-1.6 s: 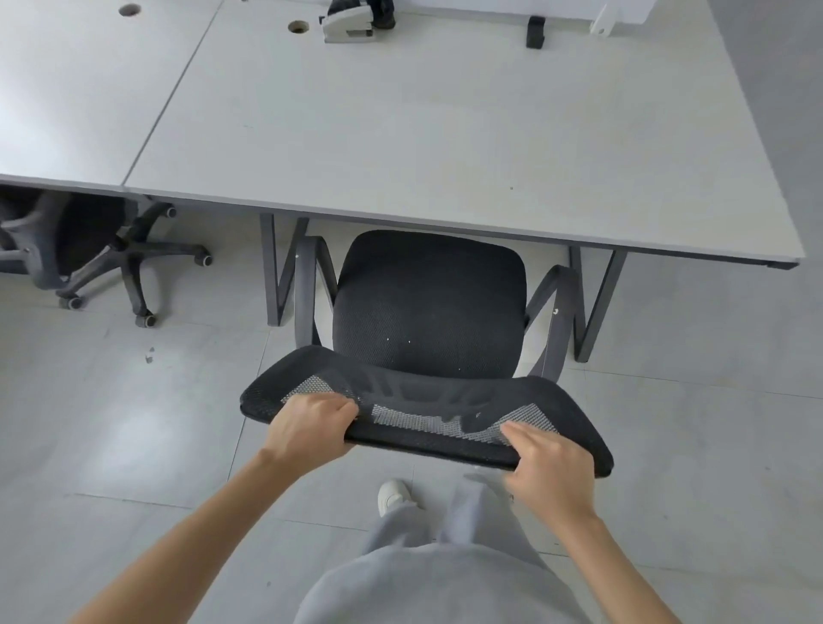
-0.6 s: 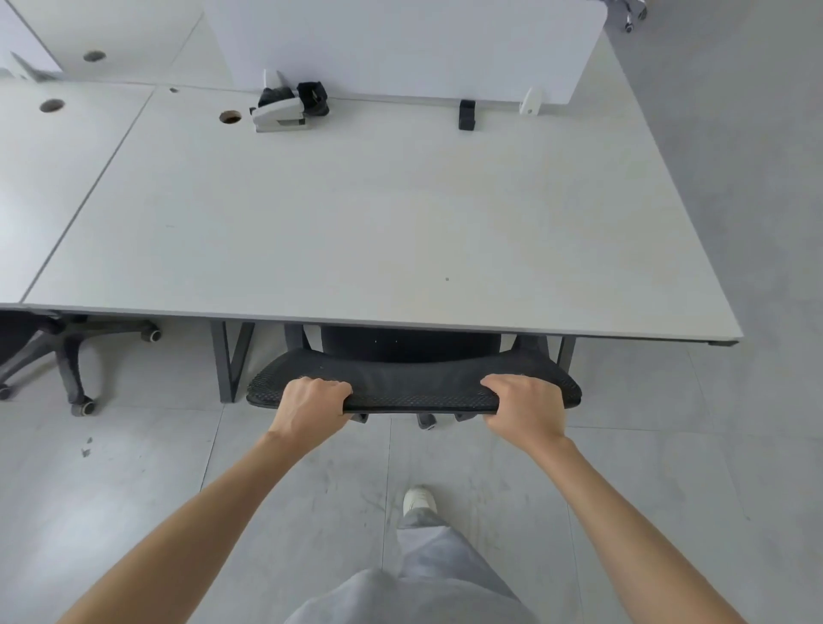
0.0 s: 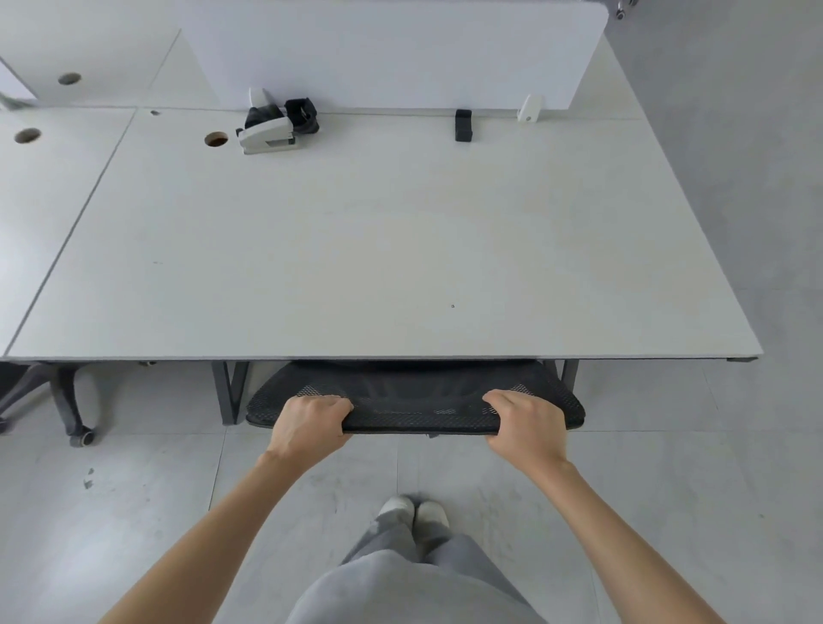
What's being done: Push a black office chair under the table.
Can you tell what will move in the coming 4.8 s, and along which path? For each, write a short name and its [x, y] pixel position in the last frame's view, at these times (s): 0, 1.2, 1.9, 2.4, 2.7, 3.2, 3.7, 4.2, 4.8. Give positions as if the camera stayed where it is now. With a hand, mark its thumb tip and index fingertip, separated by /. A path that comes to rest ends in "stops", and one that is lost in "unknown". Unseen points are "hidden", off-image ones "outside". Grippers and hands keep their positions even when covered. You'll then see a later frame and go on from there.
black mesh office chair: [414, 396] [335, 349] [335, 349] [335, 349] [335, 349] [335, 349] hidden hidden hidden
left hand: [341, 423]/[334, 430] [504, 491]/[530, 495] outside outside outside outside outside outside outside
right hand: [499, 447]/[488, 417] [636, 605]/[635, 573] outside outside outside outside outside outside outside

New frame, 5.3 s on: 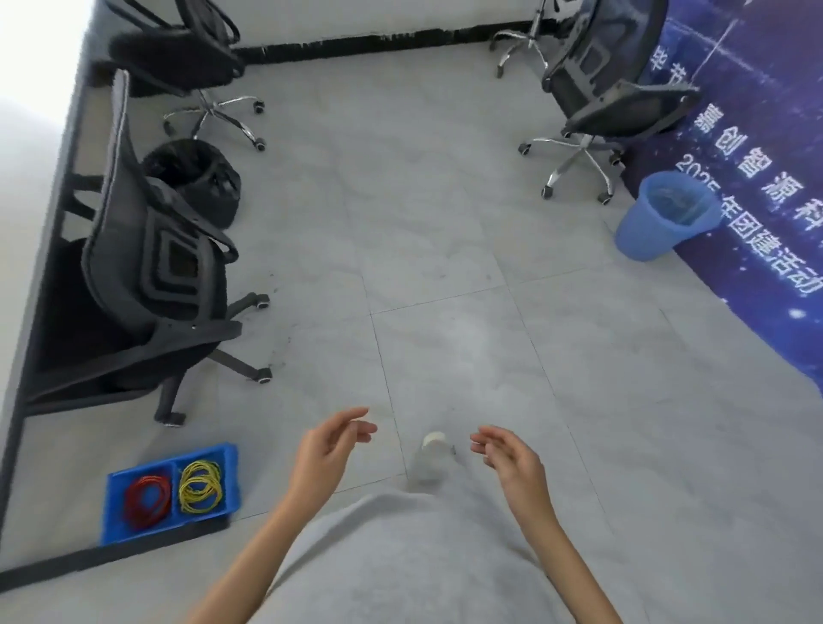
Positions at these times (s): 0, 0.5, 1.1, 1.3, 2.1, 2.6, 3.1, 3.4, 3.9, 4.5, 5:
black mesh office chair with black base: [141, 283] [141, 283] [141, 283] [141, 283] [152, 257] [160, 247] [197, 236] [219, 242] [244, 239] [286, 207] [234, 215]
left hand: [351, 425]/[370, 413] [311, 296]/[318, 277] [233, 184]/[228, 167] [192, 161]/[180, 143] [124, 179]/[111, 187] [140, 192]/[132, 195] [179, 217]/[168, 221] [217, 223]/[211, 230] [310, 190]/[294, 181] [357, 204]/[342, 202] [274, 241]/[253, 233]
right hand: [486, 447]/[476, 434] [394, 227]/[380, 218] [308, 146]/[294, 144] [222, 102]/[206, 99] [117, 114]/[101, 126] [143, 111]/[144, 119] [241, 138]/[235, 136] [271, 151]/[258, 150] [263, 109]/[252, 120] [333, 110]/[329, 118] [283, 132]/[275, 142]

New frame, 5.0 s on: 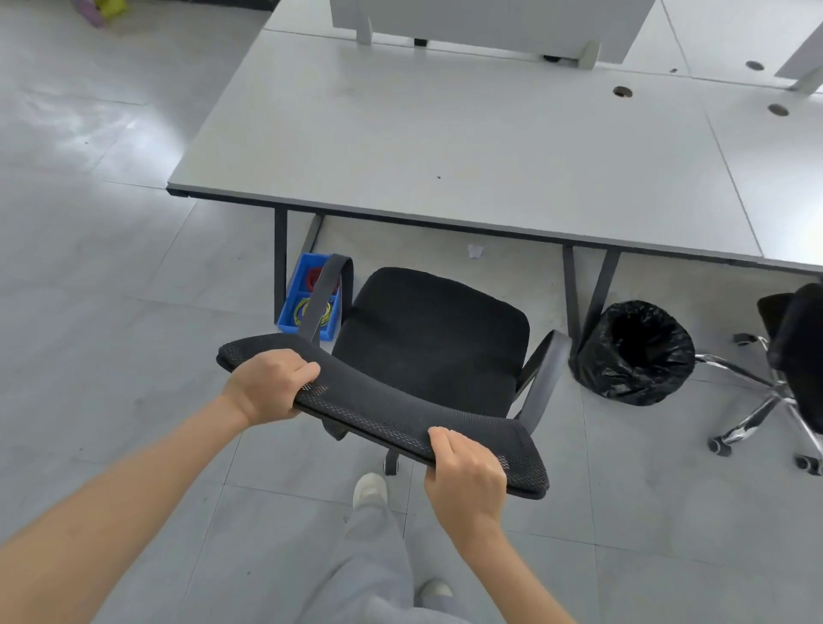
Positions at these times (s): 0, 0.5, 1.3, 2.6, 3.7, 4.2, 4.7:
black mesh office chair with black base: [414, 376] [448, 305] [471, 264] outside stops
left hand: [288, 408]/[298, 386] [369, 324]/[371, 302] [416, 255]/[419, 231] [635, 362]/[662, 371] outside outside outside
right hand: [448, 471]/[434, 452] [510, 337]/[498, 332] [542, 262]/[532, 244] [628, 524]/[657, 509] outside outside outside

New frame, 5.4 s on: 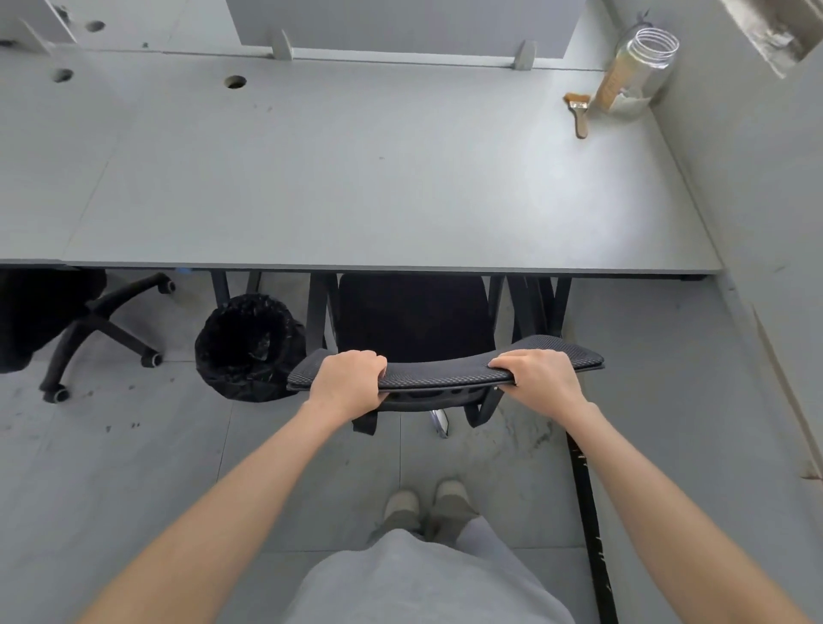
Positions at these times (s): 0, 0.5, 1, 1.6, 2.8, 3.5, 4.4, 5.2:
black mesh office chair with chrome base: [424, 354] [433, 339] [441, 361] [417, 371] [413, 340] [414, 340] [428, 333] [445, 318]
left hand: [387, 380]/[376, 375] [380, 322]/[376, 319] [374, 388]/[377, 377] [391, 483]/[386, 464] [377, 356]/[368, 348] [367, 331]/[361, 329] [387, 291]/[377, 281] [311, 380]/[313, 363]
right hand: [497, 375]/[486, 362] [490, 340]/[487, 344] [506, 412]/[503, 403] [525, 429]/[511, 405] [503, 343]/[492, 336] [494, 332]/[490, 327] [503, 294]/[497, 286] [416, 355]/[400, 351]

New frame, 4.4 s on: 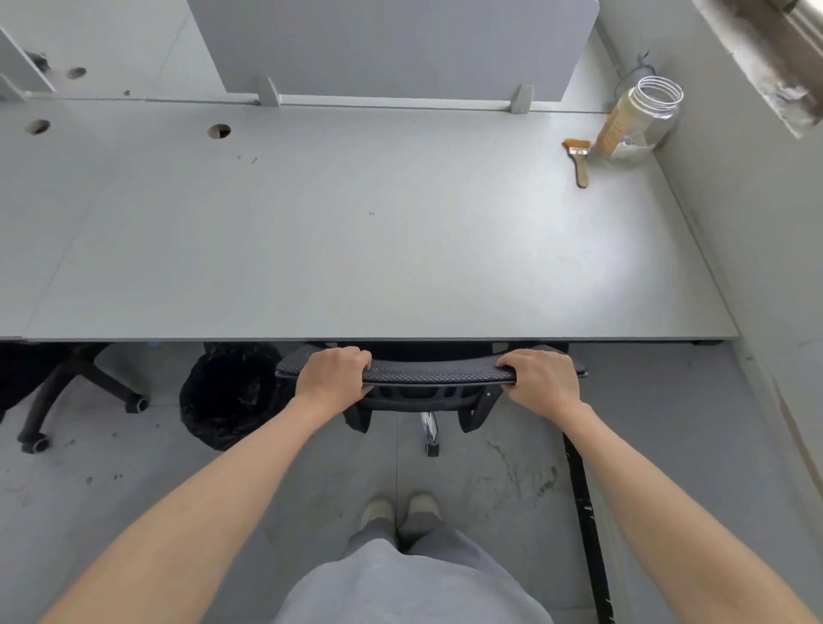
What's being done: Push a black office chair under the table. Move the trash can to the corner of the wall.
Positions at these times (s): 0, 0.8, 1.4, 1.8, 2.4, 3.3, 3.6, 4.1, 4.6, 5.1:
black mesh office chair with chrome base: [424, 380] [442, 363] stops
trash can with black bag: [234, 392] [234, 392] [234, 392] [234, 392] [234, 392] [239, 400] [229, 409] [157, 507] outside outside
left hand: [375, 375]/[365, 362] [285, 504]/[287, 484] [121, 615]/[127, 595] [53, 515]/[72, 499] [139, 467]/[153, 457] [197, 407]/[191, 399] [185, 431]/[180, 421] [78, 501]/[86, 493] outside outside
right hand: [503, 376]/[496, 364] [405, 470]/[387, 462] [290, 500]/[270, 497] [184, 476]/[171, 468] [237, 450]/[234, 446] [276, 391]/[279, 385] [271, 414]/[273, 408] [210, 551]/[219, 536] outside outside

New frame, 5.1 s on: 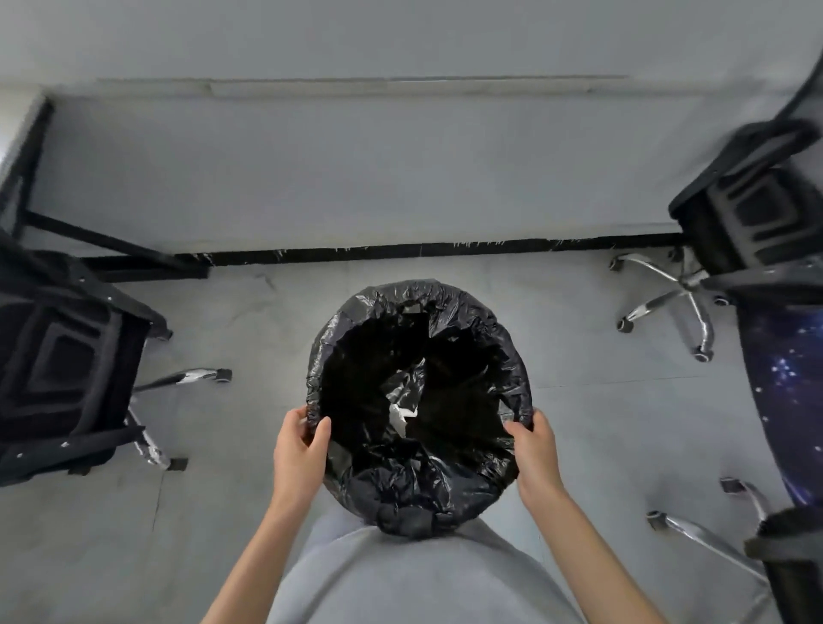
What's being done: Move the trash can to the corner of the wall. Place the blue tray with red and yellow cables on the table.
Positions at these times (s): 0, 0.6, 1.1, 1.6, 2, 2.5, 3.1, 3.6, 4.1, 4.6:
trash can with black bag: [418, 405] [524, 269] [601, 238] [611, 252] [594, 278] [589, 275] [580, 275] [580, 275] [580, 275] hidden
left hand: [329, 414]/[323, 403] [477, 208]/[477, 203] [587, 165]/[580, 165] [604, 190]/[606, 191] [577, 226]/[583, 230] [579, 237]/[576, 235] [671, 168]/[675, 171] [766, 180]/[780, 186] [788, 298]/[795, 302] [788, 537]/[783, 551]
right hand: [505, 417]/[504, 404] [599, 275]/[605, 268] [693, 226]/[681, 227] [671, 246]/[669, 243] [646, 270]/[642, 270] [633, 269]/[636, 265] [713, 227]/[718, 219] [778, 259]/[793, 253] [645, 297]/[656, 306] [604, 500]/[629, 518]

